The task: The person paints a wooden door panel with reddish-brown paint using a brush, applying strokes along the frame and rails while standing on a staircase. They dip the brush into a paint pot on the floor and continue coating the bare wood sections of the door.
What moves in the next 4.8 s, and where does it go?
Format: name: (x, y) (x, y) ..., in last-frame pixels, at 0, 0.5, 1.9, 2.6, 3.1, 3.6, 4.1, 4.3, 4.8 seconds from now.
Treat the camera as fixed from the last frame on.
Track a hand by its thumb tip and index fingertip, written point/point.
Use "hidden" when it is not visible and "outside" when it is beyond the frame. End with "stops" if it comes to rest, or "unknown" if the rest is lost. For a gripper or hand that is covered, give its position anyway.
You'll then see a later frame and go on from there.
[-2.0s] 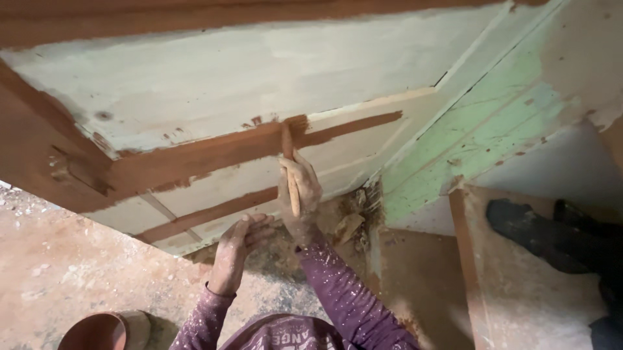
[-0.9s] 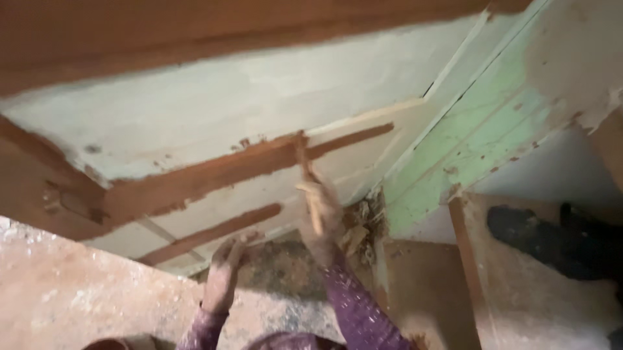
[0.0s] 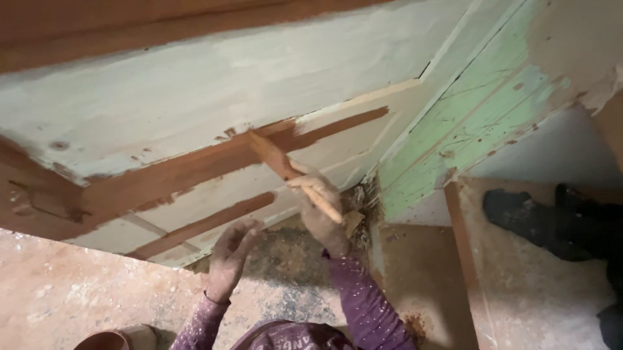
wooden-handled paintbrush: (291, 175) (290, 168) (125, 224) (278, 176) (302, 171) (325, 162) (143, 305) (130, 339) outside
left hand: (253, 232)/(255, 219) (272, 195)/(249, 157) (208, 276)/(168, 256) (250, 249)/(218, 218) (250, 259)/(222, 232) (242, 267)/(219, 244) (190, 320)/(201, 329) (172, 341)/(188, 346) outside
right hand: (301, 176)/(297, 173) (292, 178)/(286, 171) (152, 251)/(138, 244) (282, 193)/(279, 187) (306, 186)/(301, 181) (316, 176)/(315, 170) (161, 318)/(131, 316) (154, 340)/outside (219, 331)/(199, 304)

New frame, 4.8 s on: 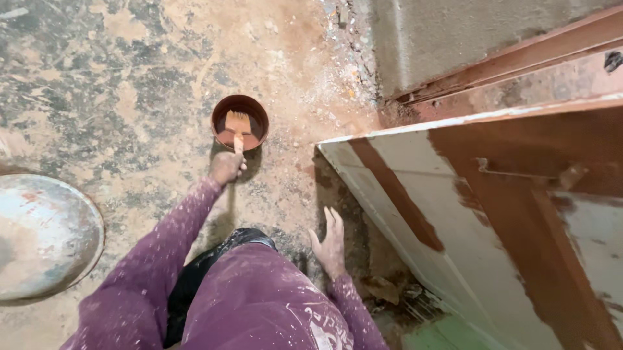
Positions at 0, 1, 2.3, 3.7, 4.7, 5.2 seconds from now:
wooden-handled paintbrush: (238, 139) (239, 133) (231, 161) (232, 148) (216, 149) (313, 191)
left hand: (249, 146)/(251, 161) (247, 119)/(249, 141) (235, 170)/(241, 182) (227, 163)/(228, 164) (200, 148)/(209, 151) (300, 197)/(297, 205)
right hand: (307, 228)/(327, 203) (267, 189)/(270, 159) (266, 193)/(277, 158) (278, 190)/(296, 151) (288, 196)/(313, 161) (311, 214)/(312, 202)

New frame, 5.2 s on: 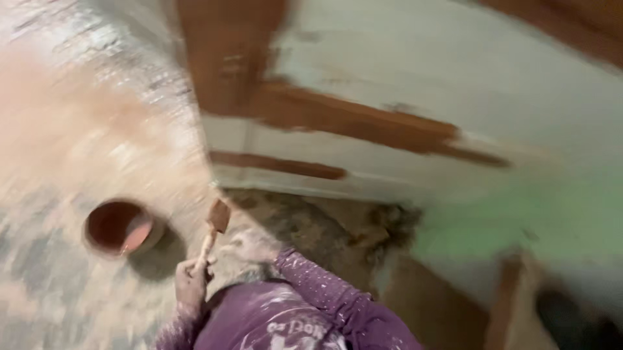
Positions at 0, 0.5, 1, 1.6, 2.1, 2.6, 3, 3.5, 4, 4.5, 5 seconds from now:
wooden-handled paintbrush: (212, 233) (328, 247) (437, 201) (449, 183) (431, 178) (425, 174) (318, 160) (432, 174) (244, 139) (383, 200) (445, 193)
left hand: (204, 248)/(210, 255) (330, 254)/(326, 252) (341, 224)/(343, 211) (350, 242)/(357, 222) (342, 235)/(347, 216) (333, 237)/(337, 219) (310, 233)/(311, 216) (272, 237)/(274, 224) (259, 237)/(261, 227) (314, 241)/(317, 229) (364, 238)/(362, 226)
right hand: (226, 250)/(223, 241) (346, 228)/(331, 233) (440, 227)/(433, 212) (460, 207)/(444, 197) (435, 199)/(424, 188) (422, 196)/(421, 185) (329, 190)/(325, 177) (425, 192)/(419, 185) (266, 187)/(261, 175) (369, 224)/(387, 210) (437, 219)/(454, 209)

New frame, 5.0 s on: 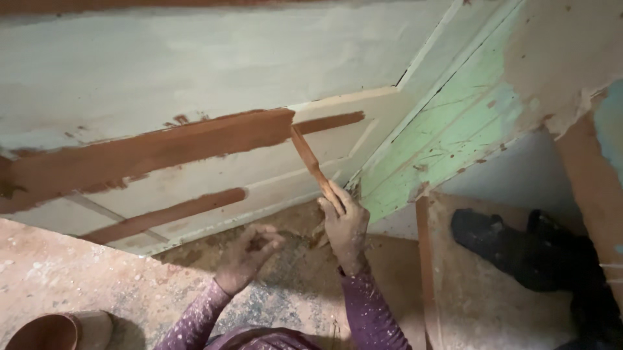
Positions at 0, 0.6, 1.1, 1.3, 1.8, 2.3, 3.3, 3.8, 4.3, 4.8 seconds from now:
wooden-handled paintbrush: (316, 171) (331, 151) (325, 156) (312, 156) (313, 162) (288, 163) (282, 168) (121, 201) (276, 170) (176, 198)
left hand: (274, 246)/(272, 235) (236, 261)/(237, 248) (236, 258)/(238, 245) (235, 260)/(236, 246) (237, 261)/(238, 248) (226, 268)/(226, 255) (214, 275)/(213, 266) (187, 283)/(185, 271) (208, 275)/(206, 266) (195, 281)/(193, 272)
right hand: (321, 198)/(331, 182) (340, 176)/(348, 160) (326, 183)/(335, 166) (312, 184)/(321, 165) (327, 188)/(331, 172) (293, 193)/(297, 173) (290, 191)/(299, 177) (135, 222)/(127, 200) (285, 190)/(293, 178) (187, 223)/(187, 202)

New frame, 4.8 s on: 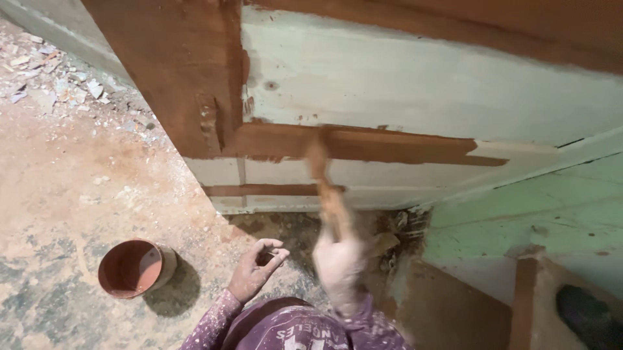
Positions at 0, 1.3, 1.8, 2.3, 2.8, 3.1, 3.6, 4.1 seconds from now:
wooden-handled paintbrush: (325, 187) (348, 235) (410, 258) (432, 219) (488, 184) (474, 185) (477, 187) (435, 188)
left hand: (284, 258)/(281, 247) (347, 259)/(348, 257) (406, 277)/(407, 280) (417, 244)/(414, 238) (366, 230)/(367, 225) (361, 222)/(364, 219) (406, 213)/(416, 179) (430, 157)/(435, 124)
right hand: (327, 212)/(335, 194) (367, 266)/(376, 248) (420, 282)/(444, 273) (427, 234)/(438, 221) (482, 198)/(495, 185) (464, 193)/(484, 180) (476, 199)/(481, 189) (422, 197)/(438, 185)

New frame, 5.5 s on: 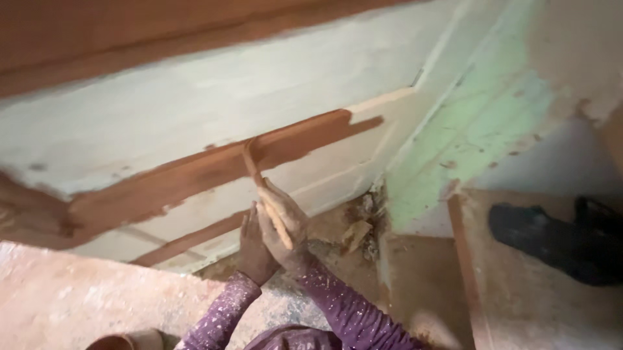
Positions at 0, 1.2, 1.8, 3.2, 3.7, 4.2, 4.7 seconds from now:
wooden-handled paintbrush: (265, 194) (354, 160) (392, 150) (236, 220) (189, 261) (381, 209) (402, 161)
left hand: (286, 238)/(271, 209) (268, 270)/(240, 237) (278, 271)/(254, 236) (225, 283)/(189, 263) (228, 290)/(203, 265) (249, 285)/(235, 250) (269, 278)/(255, 245)
right hand: (261, 206)/(264, 190) (349, 171)/(351, 157) (380, 165)/(384, 155) (224, 236)/(225, 229) (199, 273)/(197, 266) (371, 223)/(376, 216) (393, 171)/(397, 163)

